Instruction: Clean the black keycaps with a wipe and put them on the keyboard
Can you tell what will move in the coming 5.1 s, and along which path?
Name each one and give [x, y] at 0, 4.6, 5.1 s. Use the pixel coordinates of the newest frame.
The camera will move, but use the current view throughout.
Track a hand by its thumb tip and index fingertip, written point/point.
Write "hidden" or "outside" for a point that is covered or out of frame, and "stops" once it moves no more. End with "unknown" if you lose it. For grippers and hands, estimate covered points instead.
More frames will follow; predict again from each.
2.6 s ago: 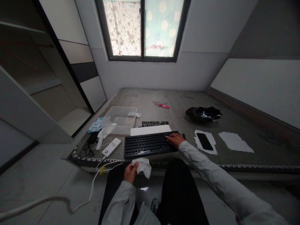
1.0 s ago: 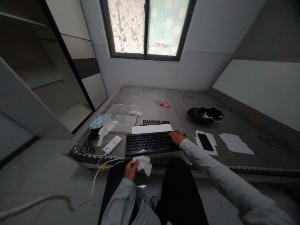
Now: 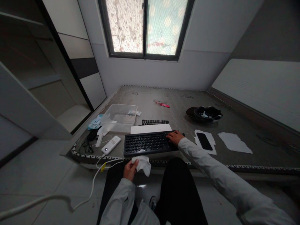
black keycap: hidden [169, 117] [166, 149]
right hand: [169, 141]/[166, 138] [170, 117]/[170, 117] [165, 147]/[164, 146]

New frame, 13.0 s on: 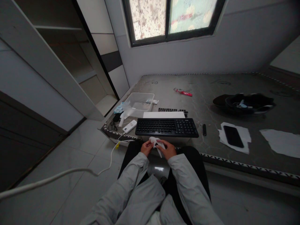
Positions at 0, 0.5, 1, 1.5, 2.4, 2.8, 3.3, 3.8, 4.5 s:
white wipe: [156, 144] [156, 146] [156, 146] [155, 145] [154, 142] [152, 141] stops
black keycap: hidden [157, 146] [157, 146] [156, 145] [174, 130] [176, 119] hidden hidden hidden
left hand: [155, 143]/[155, 141] [155, 144]/[154, 143] [155, 144]/[154, 144] [154, 143]/[154, 143] [150, 139]/[152, 139] stops
right hand: [158, 146]/[157, 141] [158, 148]/[158, 146] [158, 147]/[158, 145] [155, 146]/[157, 146] [175, 129]/[177, 128] [176, 120]/[176, 119] [174, 120]/[173, 120] [173, 120]/[173, 121] [173, 123]/[171, 120]

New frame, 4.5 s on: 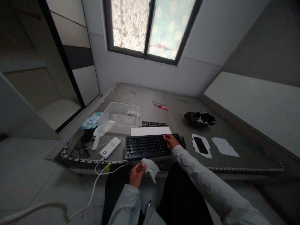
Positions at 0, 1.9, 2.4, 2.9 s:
white wipe: [150, 168] [149, 177] [148, 176] [148, 175]
left hand: [147, 166]/[146, 165] [144, 174]/[142, 173] stops

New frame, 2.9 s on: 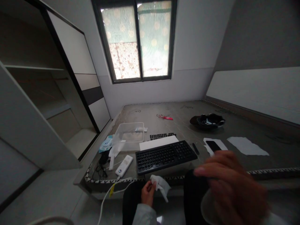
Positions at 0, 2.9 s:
right hand: [193, 178]/[183, 173] [179, 147]/[180, 147]

